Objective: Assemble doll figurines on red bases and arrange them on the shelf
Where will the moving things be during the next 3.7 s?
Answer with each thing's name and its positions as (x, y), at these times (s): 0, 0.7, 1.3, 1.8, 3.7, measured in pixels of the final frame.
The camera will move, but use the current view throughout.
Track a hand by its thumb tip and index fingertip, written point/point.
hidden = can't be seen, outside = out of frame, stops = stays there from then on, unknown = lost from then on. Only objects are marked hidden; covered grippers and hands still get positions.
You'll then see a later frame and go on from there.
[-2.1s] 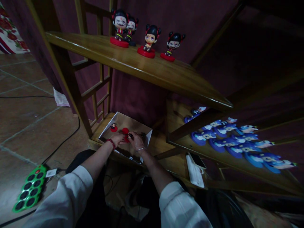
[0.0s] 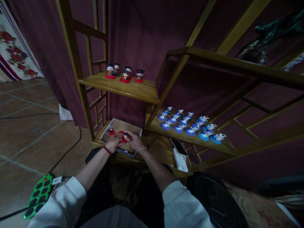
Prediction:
seated black-haired doll figurine: (126, 136) (126, 140) (127, 141) (126, 136) (129, 142)
round red base: (123, 139) (124, 143) (124, 143) (124, 139) (128, 146)
left hand: (123, 140)/(124, 135) (124, 144)/(123, 140) (125, 145)/(125, 140) (124, 140)/(125, 136) (128, 144)/(130, 141)
right hand: (126, 139)/(123, 132) (126, 142)/(124, 137) (126, 143)/(125, 140) (124, 139)/(124, 136) (126, 147)/(128, 141)

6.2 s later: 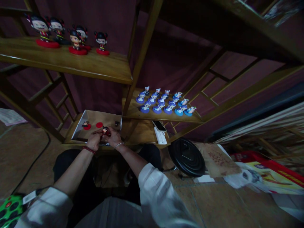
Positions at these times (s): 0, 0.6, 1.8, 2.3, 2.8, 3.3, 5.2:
seated black-haired doll figurine: (105, 131) (104, 130) (84, 119) (69, 106) (44, 55) (88, 35) (101, 44)
round red base: (106, 134) (100, 133) (74, 129) (35, 126) hidden (62, 17) (93, 39)
left hand: (105, 133)/(105, 130) (102, 133)/(102, 129) (84, 128)/(82, 117) (63, 123)/(65, 108) (34, 81)/(38, 67) (55, 49)/(67, 50) (97, 57)/(99, 61)
right hand: (103, 136)/(105, 127) (102, 132)/(101, 129) (82, 128)/(81, 117) (63, 126)/(62, 105) (37, 88)/(37, 61) (80, 50)/(80, 33) (98, 57)/(101, 48)

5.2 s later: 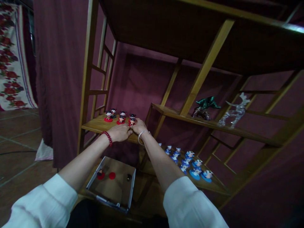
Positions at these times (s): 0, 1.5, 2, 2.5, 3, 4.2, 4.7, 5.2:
left hand: (133, 132)/(131, 131) (129, 128)/(128, 131) (120, 127)/(121, 126) (120, 127)/(121, 126) (118, 128)/(120, 127) unknown
right hand: (130, 126)/(131, 121) (136, 121)/(139, 117) (129, 124)/(130, 122) (128, 124)/(130, 122) (133, 123)/(137, 118) (109, 191)/(109, 185) (113, 177)/(111, 170) (113, 178)/(113, 170)

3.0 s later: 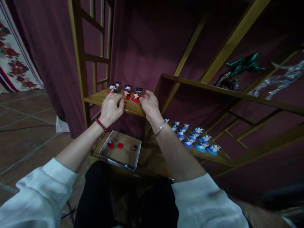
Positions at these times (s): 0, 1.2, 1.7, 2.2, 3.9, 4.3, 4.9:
round red base: (120, 146) (120, 146) (120, 146) (121, 146) (121, 152) stops
small black-haired doll figurine: (135, 148) (135, 148) (135, 148) (135, 148) (135, 146) (132, 148) (127, 150)
right hand: (140, 98)/(145, 91) (119, 158)/(119, 153) (122, 148)/(120, 142) (122, 148)/(122, 143) (131, 149)/(131, 146) unknown

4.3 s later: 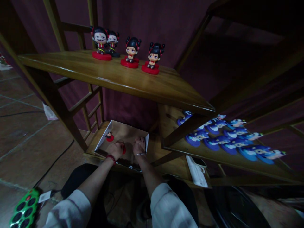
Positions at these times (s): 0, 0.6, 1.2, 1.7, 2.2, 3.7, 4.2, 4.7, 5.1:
small black-haired doll figurine: (136, 140) (130, 144) (129, 142) (130, 144) (129, 142) (130, 146) stops
left hand: (122, 147)/(125, 146) (124, 145)/(126, 144) (127, 143)/(128, 141) (129, 142)/(129, 140) (131, 145)/(130, 143) unknown

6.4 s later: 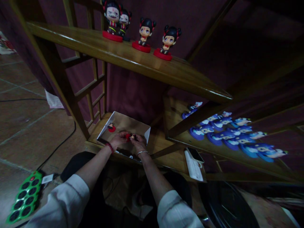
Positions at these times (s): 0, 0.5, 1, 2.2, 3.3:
left hand: (130, 140)/(131, 134) (130, 140)/(130, 134) (128, 140)/(129, 135) (128, 143)/(130, 141) (123, 142)/(127, 141)
right hand: (131, 138)/(132, 134) (131, 138)/(132, 135) (131, 138)/(132, 136) (130, 139)/(129, 136) (129, 140)/(127, 138)

